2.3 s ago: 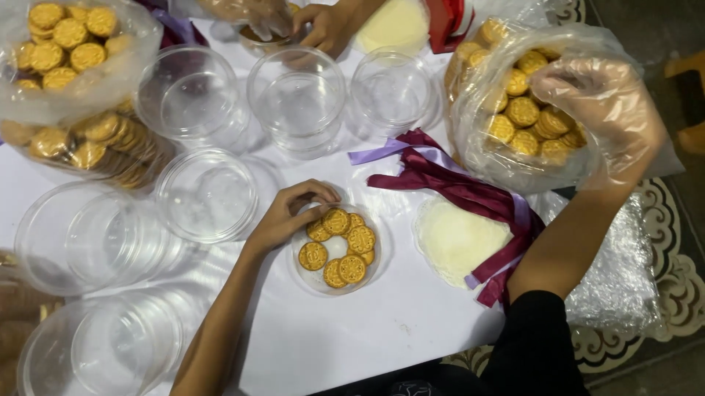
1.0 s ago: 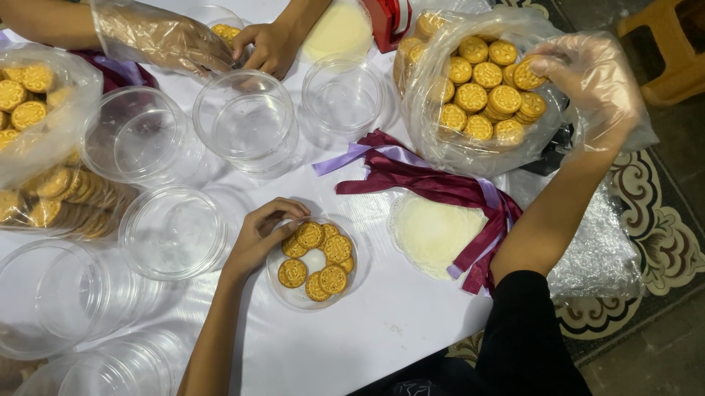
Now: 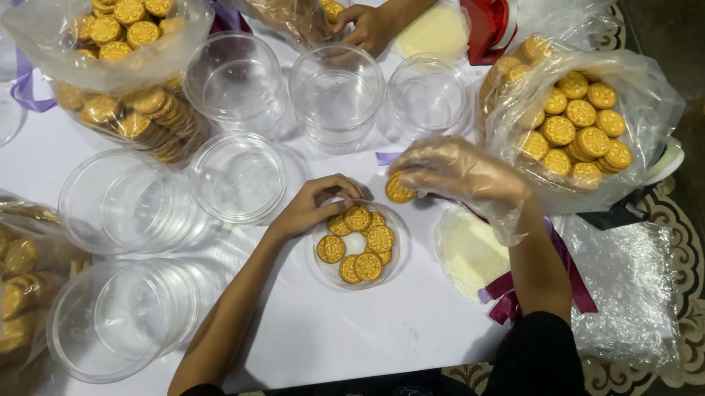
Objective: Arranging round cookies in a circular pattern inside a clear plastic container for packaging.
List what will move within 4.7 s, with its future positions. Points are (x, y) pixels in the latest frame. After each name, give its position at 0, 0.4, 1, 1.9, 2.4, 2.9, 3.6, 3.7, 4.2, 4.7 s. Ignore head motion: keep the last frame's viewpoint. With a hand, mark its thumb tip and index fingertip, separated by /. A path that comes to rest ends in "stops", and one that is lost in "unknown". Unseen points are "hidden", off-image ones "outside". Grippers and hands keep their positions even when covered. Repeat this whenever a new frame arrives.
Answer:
round golden embossed cookie: (400, 188) (349, 244) (338, 262) stops
right hand: (392, 179)/(385, 167) (346, 243)/(337, 226) (326, 256)/(321, 227) (337, 255)/(336, 251) (332, 263)/(331, 252) (327, 268)/(319, 248) (347, 269)/(336, 246) (355, 268)/(344, 245) (354, 275)/(347, 252) (354, 264)/(350, 243)

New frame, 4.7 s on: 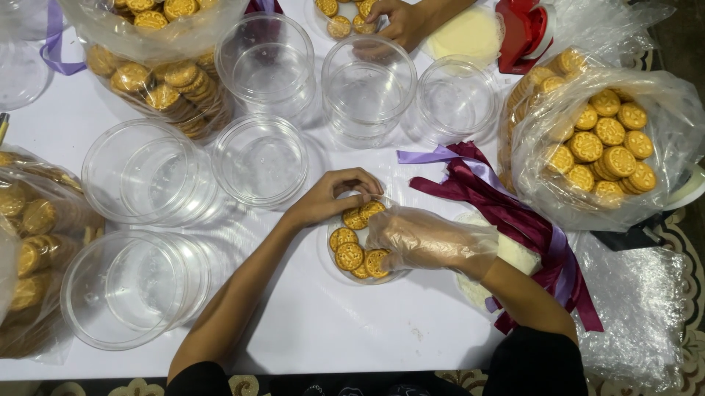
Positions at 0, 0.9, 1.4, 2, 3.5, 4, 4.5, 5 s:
round golden embossed cookie: hidden hidden hidden hidden (596, 176) (357, 229) (346, 226) (337, 223)
left hand: (372, 200)/(378, 193) (367, 201)/(376, 194) (371, 199)/(377, 197) (377, 201)/(384, 200) (375, 194)/(382, 192) (363, 181)/(378, 191) stops
right hand: (371, 259)/(367, 238) (514, 179)/(496, 142) (596, 127)/(604, 118) (633, 145)/(636, 136) (463, 192)/(450, 168) (362, 228)/(361, 223) (350, 227)/(351, 222) (361, 224)/(362, 221)

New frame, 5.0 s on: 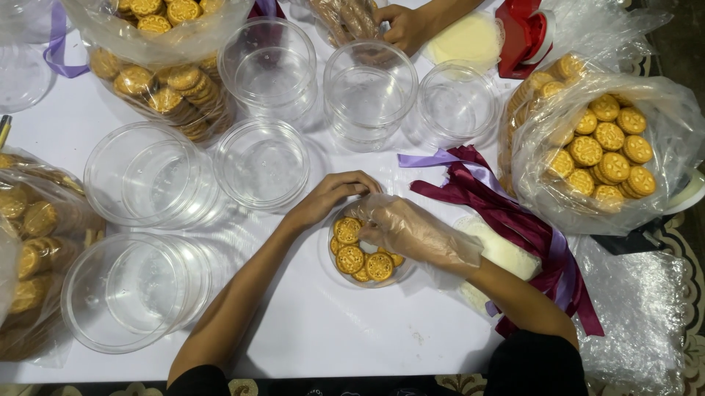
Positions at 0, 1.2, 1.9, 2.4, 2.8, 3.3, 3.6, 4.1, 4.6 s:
left hand: (367, 185)/(382, 195) (368, 185)/(384, 194) (364, 186)/(380, 194) (363, 186)/(379, 195) (370, 198)/(379, 196) stops
right hand: (363, 228)/(365, 226) (369, 190)/(362, 192) (373, 203)/(367, 205) (385, 211)/(379, 213) (387, 222)/(382, 224) (385, 232)/(382, 233) (384, 239)/(382, 238) (383, 250)/(382, 245) (382, 262)/(382, 252)

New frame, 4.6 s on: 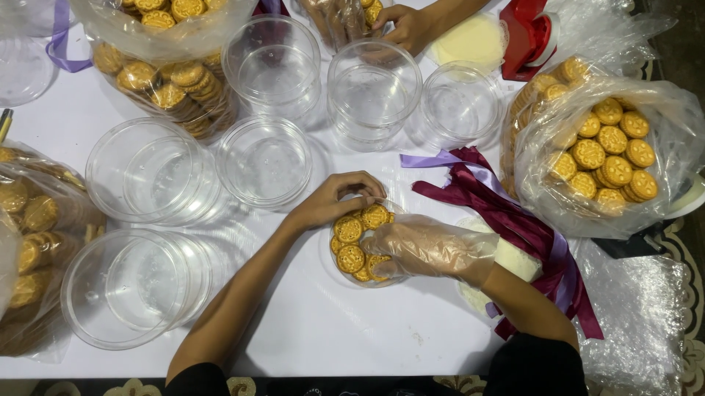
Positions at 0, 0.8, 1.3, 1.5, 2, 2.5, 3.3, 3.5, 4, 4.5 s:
right hand: (384, 262)/(385, 252) (379, 272)/(380, 255) (393, 276)/(384, 249) (388, 282)/(379, 251) (388, 274)/(397, 256) (476, 203)/(456, 172) (623, 136)/(618, 125) (611, 138)/(614, 118) (668, 129)/(654, 110) (587, 144)/(599, 128)

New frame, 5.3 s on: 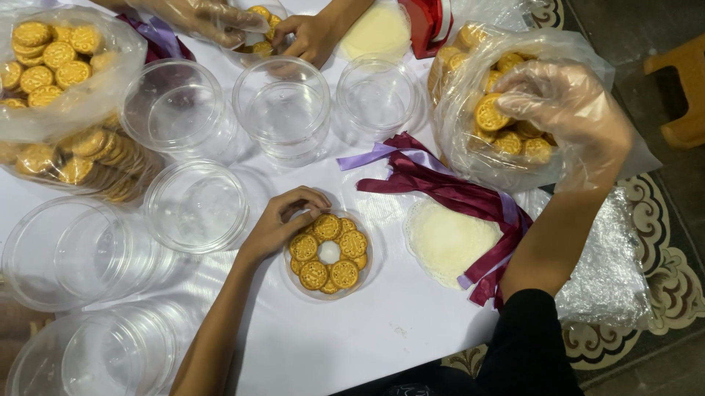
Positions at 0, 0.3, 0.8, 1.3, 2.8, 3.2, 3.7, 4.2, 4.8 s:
round golden embossed cookie: (491, 112) (415, 157) (348, 222) (347, 227) (340, 228) stops
right hand: (498, 103)/(497, 92) (439, 163)/(408, 128) (342, 227)/(326, 209) (328, 229)/(327, 222) (311, 240)/(279, 200) (312, 240)/(271, 191) (348, 230)/(305, 170) (468, 118)/(463, 107) (517, 79)/(517, 68)

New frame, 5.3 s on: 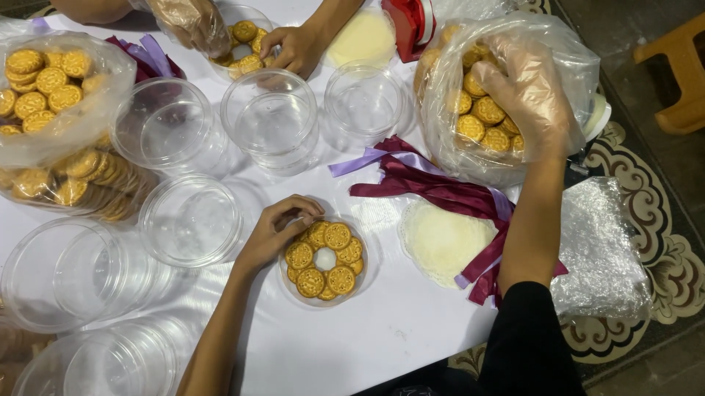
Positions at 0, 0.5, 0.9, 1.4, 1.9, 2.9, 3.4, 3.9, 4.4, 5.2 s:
round golden embossed cookie: hidden hidden hidden (481, 79) (459, 111) (301, 230) (298, 236) (294, 242) (292, 249) (301, 242)
left hand: (311, 219)/(318, 217) (311, 219)/(320, 217) (313, 219)/(321, 216) (312, 219)/(320, 216) (311, 220)/(317, 217) (292, 212)/(310, 214) (290, 213)/(307, 217) (289, 213)/(309, 213) (291, 211)/(310, 213) (288, 226)/(311, 214)
right hand: (479, 66)/(512, 35) (461, 84)/(492, 45) (496, 75)/(460, 65) (481, 60)/(481, 61) (472, 104)/(467, 91) (298, 224)/(300, 218) (294, 249)/(289, 232) (298, 248)/(287, 229) (302, 243)/(291, 238) (316, 238)/(304, 238)

